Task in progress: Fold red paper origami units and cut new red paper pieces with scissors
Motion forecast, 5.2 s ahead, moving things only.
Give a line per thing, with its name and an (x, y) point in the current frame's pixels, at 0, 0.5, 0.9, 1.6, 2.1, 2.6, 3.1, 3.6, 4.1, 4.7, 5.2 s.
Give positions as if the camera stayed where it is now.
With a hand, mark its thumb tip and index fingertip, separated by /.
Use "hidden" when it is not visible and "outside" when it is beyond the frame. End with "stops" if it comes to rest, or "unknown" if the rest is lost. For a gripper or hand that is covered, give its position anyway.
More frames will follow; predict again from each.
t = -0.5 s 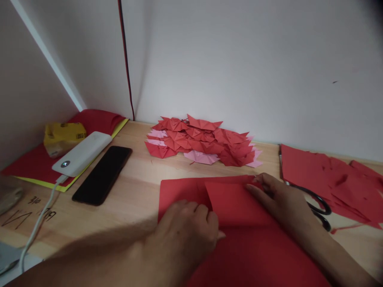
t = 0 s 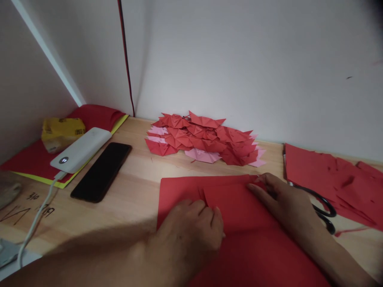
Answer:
left hand: (214, 221)/(219, 216) (205, 223)/(209, 233) (204, 223)/(210, 228) (203, 220)/(209, 228) (205, 221)/(207, 231) (211, 221)/(211, 222) (228, 238)/(232, 225) (241, 280)/(251, 240) (235, 273)/(246, 235) (234, 276)/(243, 235) (231, 266)/(234, 223)
right hand: (250, 184)/(256, 188) (262, 198)/(275, 208) (259, 193)/(266, 200) (257, 192)/(261, 196) (257, 191)/(259, 195) (257, 191)/(261, 197) (257, 191)/(261, 196) stops

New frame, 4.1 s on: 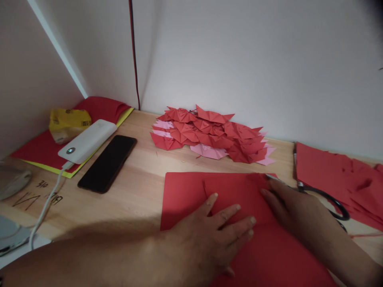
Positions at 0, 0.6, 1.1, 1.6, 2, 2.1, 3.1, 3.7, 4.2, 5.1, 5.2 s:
left hand: (239, 270)/(251, 233) (237, 272)/(248, 233) (234, 262)/(238, 220) (233, 261)/(237, 220) (231, 259)/(237, 219) (232, 258)/(237, 219) (229, 257)/(233, 222) (230, 258)/(231, 225) (231, 256)/(234, 215) (219, 217)/(234, 200) (219, 217)/(235, 201)
right hand: (266, 189)/(267, 193) (264, 188)/(265, 191) (265, 190)/(267, 193) (264, 191)/(270, 193) (262, 191)/(271, 191) (262, 191)/(271, 191) (240, 214)/(225, 190) (232, 216)/(232, 184) (236, 208)/(243, 177) (236, 208)/(235, 180) (235, 208)/(235, 180)

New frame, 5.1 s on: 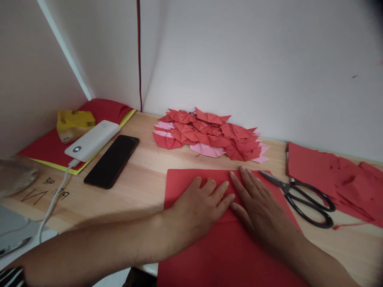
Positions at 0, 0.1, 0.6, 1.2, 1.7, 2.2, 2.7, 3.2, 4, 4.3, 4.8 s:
left hand: (217, 210)/(231, 195) (218, 210)/(232, 195) (219, 210)/(232, 195) (221, 214)/(238, 205) (218, 212)/(234, 199) stops
right hand: (233, 202)/(232, 176) (232, 202)/(232, 176) (230, 207)/(229, 177) (232, 216)/(232, 184) (243, 227)/(248, 195) (248, 241)/(256, 205) (219, 255)/(223, 219) (225, 255)/(232, 218) (247, 249)/(246, 217) (236, 245)/(231, 219) (238, 252)/(236, 219)

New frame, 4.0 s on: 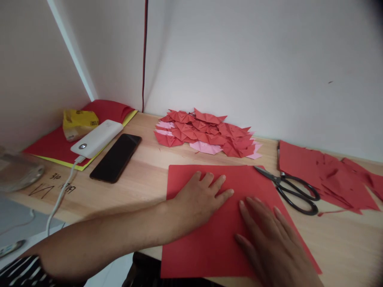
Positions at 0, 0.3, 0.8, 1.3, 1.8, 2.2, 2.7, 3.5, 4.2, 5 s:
right hand: (243, 234)/(241, 206) (233, 231)/(228, 208) (235, 237)/(233, 208) (255, 232)/(257, 204) (232, 233)/(226, 208) (231, 235)/(219, 210) (243, 233)/(244, 203) (244, 228)/(237, 204) (228, 235)/(221, 207) (228, 234)/(221, 207)

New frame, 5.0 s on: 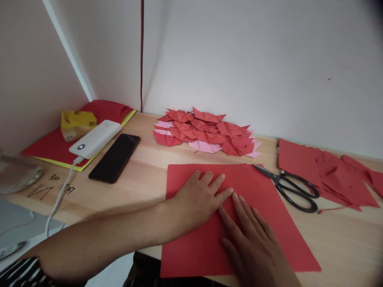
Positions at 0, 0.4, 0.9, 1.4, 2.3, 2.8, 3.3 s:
left hand: (217, 201)/(230, 189) (217, 200)/(231, 189) (215, 201)/(230, 190) (215, 200)/(231, 190) (215, 200)/(230, 189) (220, 203)/(230, 189) (222, 203)/(227, 175)
right hand: (227, 232)/(220, 206) (231, 233)/(229, 201) (246, 228)/(251, 196) (248, 229)/(248, 200) (230, 237)/(223, 209) (253, 228)/(254, 201) (262, 200)/(265, 184)

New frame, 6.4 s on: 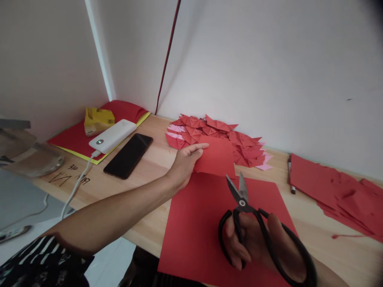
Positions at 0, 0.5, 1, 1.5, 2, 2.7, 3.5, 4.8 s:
small red paper sheet: (214, 156) (214, 152) (213, 152) (212, 152) (212, 151) (213, 152) (221, 148) (225, 152)
black-handled scissors: (248, 215) (250, 218) (251, 215) (251, 214) (251, 216) (251, 214) (256, 208) (264, 206)
left hand: (205, 151)/(210, 144) (202, 146)/(207, 139) (202, 147)/(206, 139) (202, 147)/(206, 140) (201, 146)/(205, 140) (203, 147)/(207, 140) (217, 156)/(217, 145) (224, 165)/(224, 158)
right hand: (269, 212)/(230, 241) (274, 215)/(233, 244) (277, 211)/(233, 237) (275, 210)/(233, 236) (275, 212)/(232, 237) (274, 208)/(232, 235) (278, 202)/(234, 224) (293, 200)/(242, 223)

